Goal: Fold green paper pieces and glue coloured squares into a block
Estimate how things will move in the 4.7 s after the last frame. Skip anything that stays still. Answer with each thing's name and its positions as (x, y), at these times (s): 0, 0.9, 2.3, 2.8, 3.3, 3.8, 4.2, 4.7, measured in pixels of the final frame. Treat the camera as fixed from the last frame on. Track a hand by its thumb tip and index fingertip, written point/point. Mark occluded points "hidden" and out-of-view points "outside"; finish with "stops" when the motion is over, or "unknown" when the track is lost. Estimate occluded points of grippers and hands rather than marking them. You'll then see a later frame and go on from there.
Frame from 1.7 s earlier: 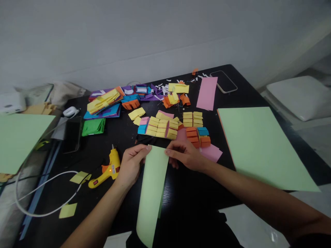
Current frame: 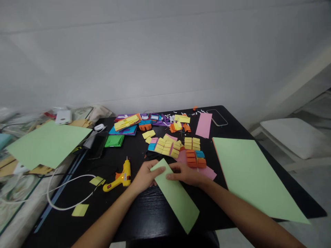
light green folded paper strip: (177, 195) (183, 188) (186, 188) (186, 188) (186, 189) (187, 190) (183, 188) (181, 196)
left hand: (166, 165)/(160, 171) (168, 170)/(165, 178) (165, 172)/(165, 165) (165, 173)/(166, 165) (165, 173)/(166, 166) (166, 168)/(164, 174) (164, 164)/(160, 171) (156, 175)/(152, 182)

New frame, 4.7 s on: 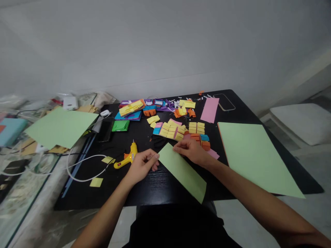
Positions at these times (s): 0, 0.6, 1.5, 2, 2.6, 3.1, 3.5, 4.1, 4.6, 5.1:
light green folded paper strip: (184, 172) (173, 179) (169, 171) (169, 171) (169, 170) (172, 171) (170, 172) (173, 172) (168, 173) (170, 173)
left hand: (161, 155)/(158, 161) (154, 165)/(151, 169) (163, 182)/(168, 178) (162, 184)/(169, 181) (163, 183)/(169, 181) (168, 180)/(172, 166) (158, 177)/(154, 164) (149, 179)/(147, 166) stops
right hand: (170, 151)/(172, 151) (175, 169)/(176, 170) (179, 180)/(173, 181) (179, 180)/(174, 180) (174, 178)/(168, 167) (190, 172)/(188, 160) (190, 172)/(187, 160) (152, 179)/(148, 166) (193, 169)/(189, 161) (193, 168)/(190, 163)

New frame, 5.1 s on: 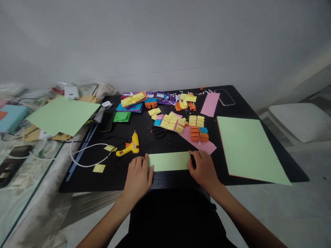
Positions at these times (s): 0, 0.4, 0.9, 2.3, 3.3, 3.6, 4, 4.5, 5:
light green folded paper strip: (169, 162) (168, 162) (170, 162) (170, 179) (170, 172) (173, 176) (172, 174) (171, 166) (172, 157)
left hand: (151, 165)/(148, 155) (151, 166)/(160, 157) (153, 169)/(161, 159) (160, 193)/(164, 178) (156, 179)/(155, 182) (155, 178)/(153, 182) (153, 164)/(154, 160) (151, 158)/(148, 157) (154, 164)/(153, 160)
right hand: (191, 158)/(189, 153) (184, 161)/(175, 158) unknown

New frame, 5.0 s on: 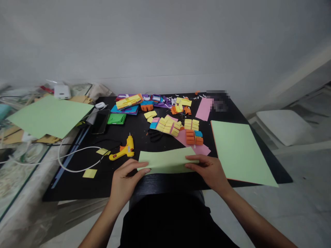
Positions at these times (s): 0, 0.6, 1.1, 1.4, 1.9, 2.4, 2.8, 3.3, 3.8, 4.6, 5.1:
light green folded paper strip: (168, 161) (164, 183) (163, 174) (165, 171) (165, 172) (162, 172) (162, 172) (162, 172) (164, 174) (170, 178) (163, 180)
left hand: (149, 168)/(148, 164) (155, 171)/(157, 174) (145, 165)/(144, 170) (153, 171)/(156, 161) (152, 179)/(160, 165) (145, 181)/(151, 165) (145, 181)/(151, 165) (142, 182)/(144, 166) (152, 188)/(155, 173) (179, 190)/(174, 175) (174, 177)/(170, 170)
right hand: (185, 163)/(184, 157) (161, 174)/(159, 175) (185, 161)/(185, 166) (177, 167)/(171, 162) (176, 174)/(169, 164) (170, 176)/(161, 166) (172, 173)/(165, 164) (182, 173)/(177, 163) (179, 180)/(175, 173) (178, 182)/(177, 185) (177, 176)/(175, 169)

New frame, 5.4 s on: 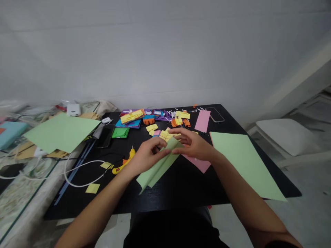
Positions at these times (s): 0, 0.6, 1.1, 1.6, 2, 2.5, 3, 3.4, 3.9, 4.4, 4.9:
light green folded paper strip: (160, 165) (159, 143) (161, 145) (163, 145) (163, 146) (164, 147) (165, 147) (166, 146) (170, 153) (165, 176) (156, 167)
left hand: (170, 150)/(166, 151) (165, 128)/(166, 117) (164, 130)/(167, 119) (163, 129)/(167, 119) (164, 129)/(164, 120) (163, 127)/(162, 125) (159, 125)/(158, 127) (157, 123)/(157, 125) (161, 131)/(157, 136) (150, 155)/(147, 160) (133, 178)/(132, 182)
right hand: (171, 153)/(168, 133) (169, 120)/(170, 114) (170, 118)/(169, 115) (169, 120)/(168, 116) (167, 122)/(167, 119) (165, 125)/(163, 123) (164, 124)/(166, 120) (161, 125)/(166, 116) (162, 145)/(165, 130) (162, 180)/(161, 170) (176, 161)/(177, 150)

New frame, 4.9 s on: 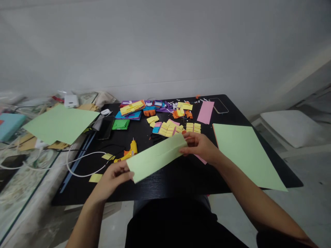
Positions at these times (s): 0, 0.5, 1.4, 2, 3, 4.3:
light green folded paper strip: (157, 158) (147, 139) (152, 138) stops
left hand: (134, 169)/(134, 172) (161, 118)/(157, 120) (163, 116)/(154, 121) (163, 120)/(158, 124) (164, 121)/(158, 125) (162, 114)/(160, 120)
right hand: (178, 153)/(179, 142) (154, 127)/(159, 113) (165, 118)/(164, 112) (163, 125)/(162, 115) (166, 123)/(166, 119) (165, 113)/(169, 116)

